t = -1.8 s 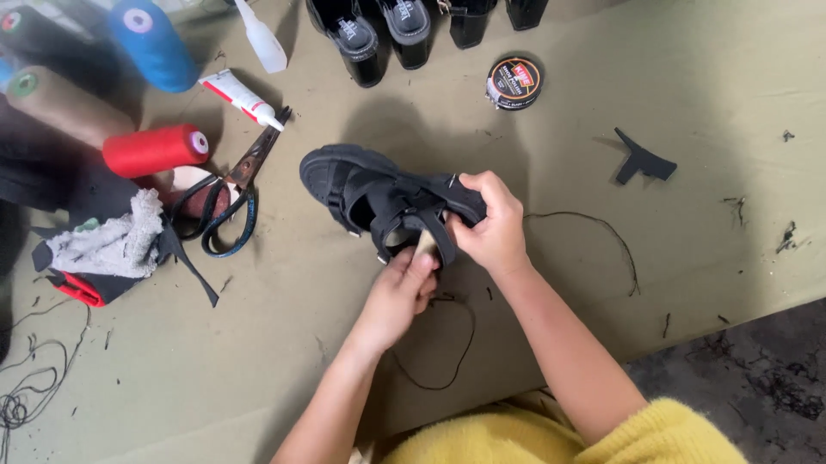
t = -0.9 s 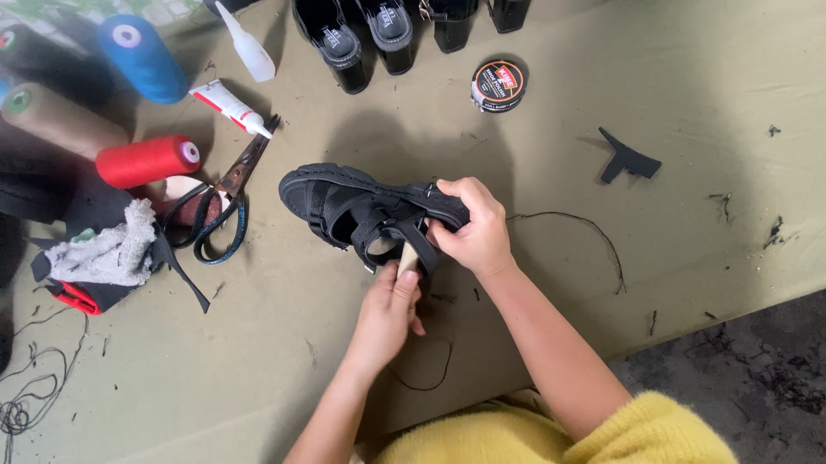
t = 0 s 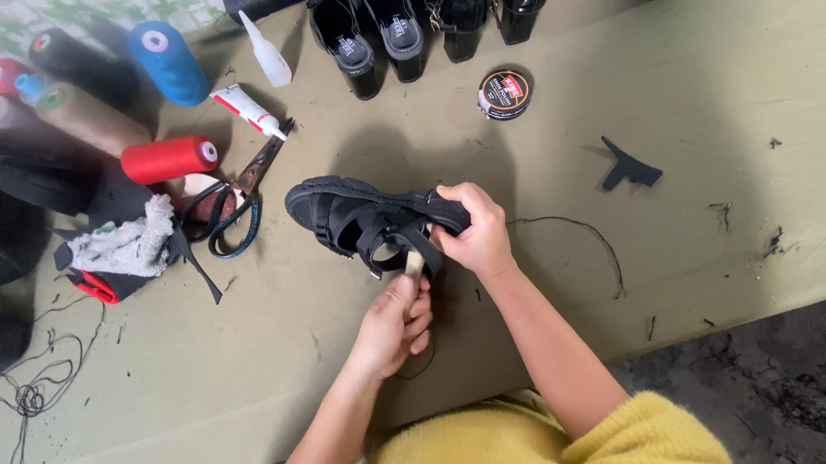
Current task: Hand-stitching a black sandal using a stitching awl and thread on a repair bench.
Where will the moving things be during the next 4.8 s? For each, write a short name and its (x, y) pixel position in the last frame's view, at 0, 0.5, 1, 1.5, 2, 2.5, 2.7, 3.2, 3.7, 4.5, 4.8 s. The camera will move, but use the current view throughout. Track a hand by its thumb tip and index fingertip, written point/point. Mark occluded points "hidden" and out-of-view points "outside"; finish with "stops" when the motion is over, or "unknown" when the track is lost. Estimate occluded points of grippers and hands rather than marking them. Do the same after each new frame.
wooden-handled stitching awl: (414, 263) (414, 267) (415, 268) (411, 271) (405, 274) (402, 276) (405, 276) (403, 276) (408, 281) stops
left hand: (406, 273)/(423, 285) (400, 276)/(422, 290) (406, 278)/(427, 290) (414, 288)/(411, 290) (414, 295)/(399, 291) (409, 298)/(403, 294) (410, 295)/(406, 297) (411, 300)/(398, 296) (408, 298)/(415, 305) (405, 298)/(417, 313) (402, 300)/(409, 314)

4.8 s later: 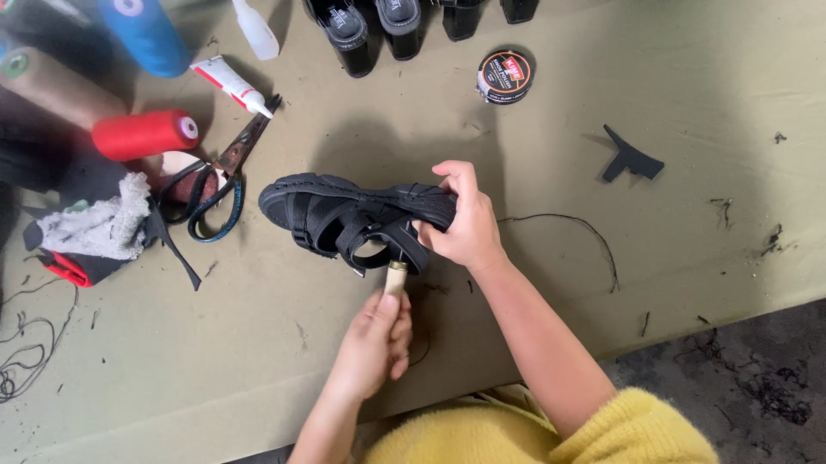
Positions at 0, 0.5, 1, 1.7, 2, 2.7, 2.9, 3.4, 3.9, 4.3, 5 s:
black strappy sandal: (355, 217) (353, 217) (357, 206) (353, 198) (354, 199) (353, 196) stops
wooden-handled stitching awl: (395, 276) (398, 279) (384, 285) (385, 298) (387, 290) (355, 294) (374, 288) (380, 287) (384, 279) stops
left hand: (391, 293)/(398, 307) (381, 295)/(400, 312) (389, 309)/(374, 327) (391, 323)/(376, 338) (393, 316)/(376, 326) (358, 318)/(353, 314) (378, 312)/(366, 330) (385, 310)/(370, 336) (389, 302)/(376, 324) (388, 297)/(384, 303) (390, 295)/(385, 299)
right hand: (423, 226)/(439, 174) (422, 227)/(436, 175) (415, 212)/(447, 160) (411, 206)/(435, 150) (408, 206)/(431, 146) (412, 207)/(429, 146) (411, 207)/(430, 145) (411, 207)/(430, 145) (410, 208)/(431, 144) (419, 209)/(437, 144) (421, 208)/(440, 144)

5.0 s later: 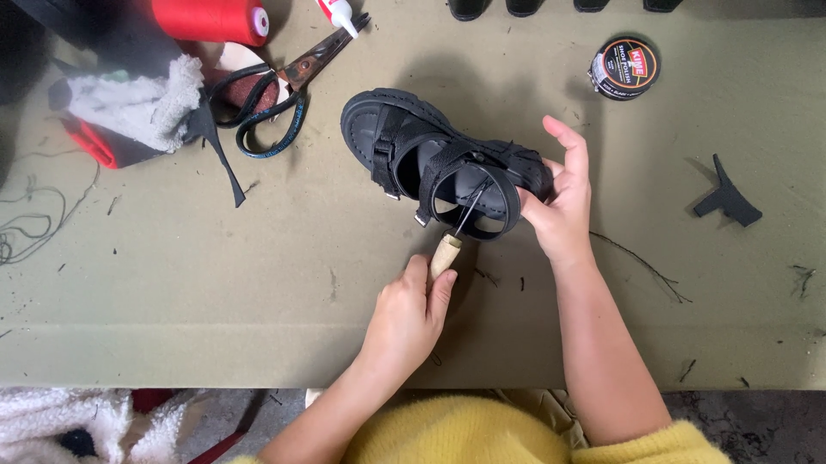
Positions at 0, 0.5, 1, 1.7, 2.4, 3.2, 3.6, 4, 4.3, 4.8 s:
wooden-handled stitching awl: (447, 250) (442, 237) (446, 237) (445, 243) (439, 235) (437, 234) (436, 232) stops
left hand: (448, 274)/(434, 275) (446, 261)/(431, 272) (446, 261)/(431, 265) (443, 266)/(430, 268) (438, 261)/(425, 264) (434, 255)/(422, 252) (430, 253)/(419, 247) (425, 253)/(414, 246) stops

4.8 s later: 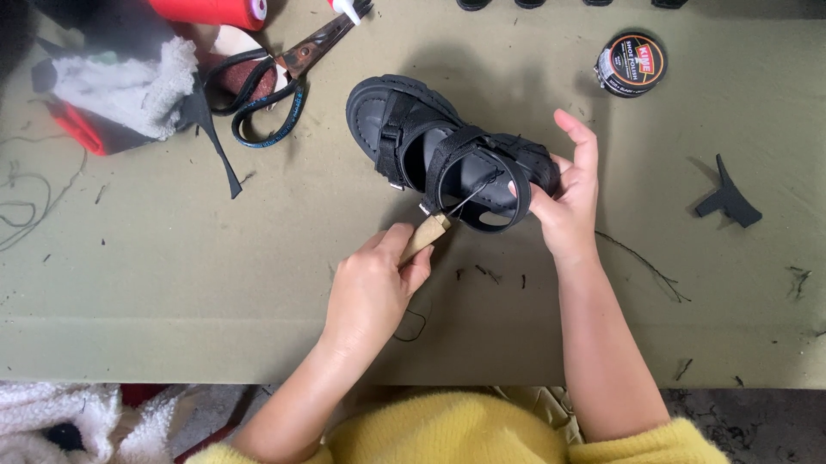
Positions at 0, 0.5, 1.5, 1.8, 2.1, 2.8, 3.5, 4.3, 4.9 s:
black strappy sandal: (448, 150) (447, 149) (447, 149) (448, 149) (447, 150) (446, 150) (446, 150) (448, 150) (443, 184)
wooden-handled stitching awl: (432, 228) (428, 230) (437, 224) (435, 224) (433, 225) (435, 228) (443, 235) (302, 227) (270, 120)
left hand: (424, 251)/(412, 242) (420, 253)/(408, 245) (428, 246)/(416, 237) (425, 246)/(414, 239) (424, 248)/(414, 237) (425, 249)/(414, 239) (434, 255)/(428, 253) (305, 248)/(326, 234) (287, 151)/(280, 149)
right hand: (510, 184)/(558, 119) (509, 185)/(557, 119) (512, 183)/(557, 120) (511, 184)/(558, 120) (512, 183)/(558, 120) (511, 183)/(558, 118) (510, 185)/(559, 119) (509, 186)/(558, 119) (505, 209)/(534, 140)

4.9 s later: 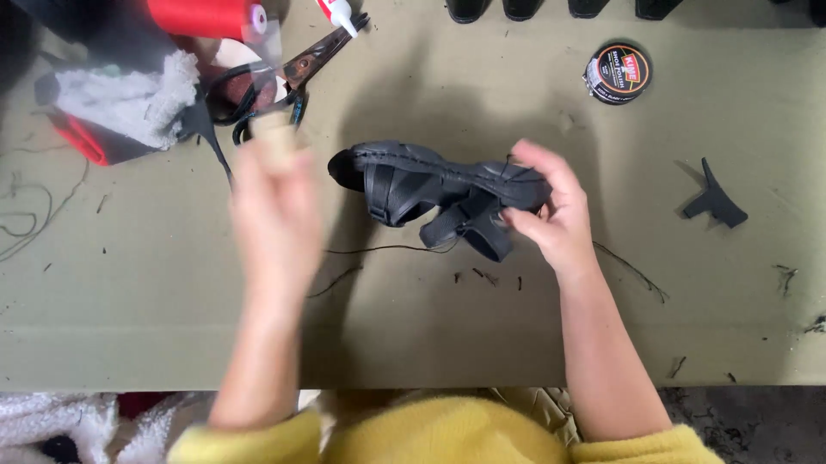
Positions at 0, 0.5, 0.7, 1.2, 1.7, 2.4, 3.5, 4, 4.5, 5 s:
black strappy sandal: (439, 189) (450, 195) (450, 184) (451, 179) (454, 173) (451, 173) (455, 180) (448, 178) stops
wooden-handled stitching awl: (272, 129) (387, 83) (410, 80) (420, 73) (414, 71) (415, 73) (425, 78) (423, 78) (426, 81) (427, 83)
black stitching thread: (627, 266) (539, 191) (542, 179) (559, 189) (538, 153) (523, 132) (523, 142) (527, 139) (533, 130) (509, 135)
left hand: (289, 159)/(281, 157) (391, 106)/(378, 105) (403, 103)/(392, 99) (406, 102)/(398, 98) (399, 104)/(390, 97) (400, 107)/(391, 100) (405, 104)/(400, 103) stops
right hand: (500, 213)/(526, 146) (532, 196)/(532, 185) (538, 180)/(536, 184) (583, 181)/(570, 182) (544, 163)/(537, 144) (523, 146)/(539, 99) (557, 181)/(541, 174) (517, 161)/(513, 160) (540, 132)/(532, 151) (521, 120)/(509, 131)

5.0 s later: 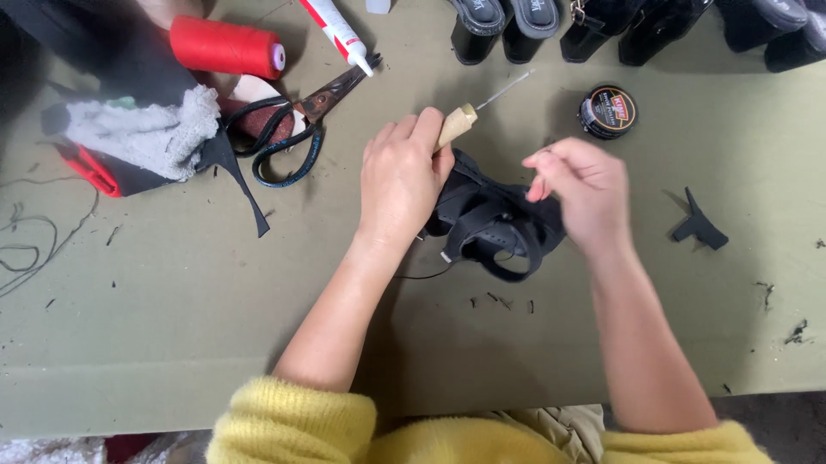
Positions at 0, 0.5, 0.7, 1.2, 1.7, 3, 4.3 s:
black strappy sandal: (478, 210) (482, 212) (485, 219) (490, 218) (485, 220) (487, 226) (493, 226)
wooden-handled stitching awl: (460, 121) (469, 126) (477, 137) (473, 144) stops
black stitching thread: (534, 168) (553, 162) (535, 163) (548, 146) (551, 154) (563, 166) (566, 197)
left hand: (440, 145)/(436, 142) (446, 147)/(444, 145) (451, 153)/(452, 151) stops
right hand: (543, 154)/(532, 164) (569, 156)/(558, 167) (541, 165)/(534, 178) (550, 140)/(533, 141) (555, 173)/(538, 142) (571, 187)/(553, 150) (570, 228)/(576, 194)

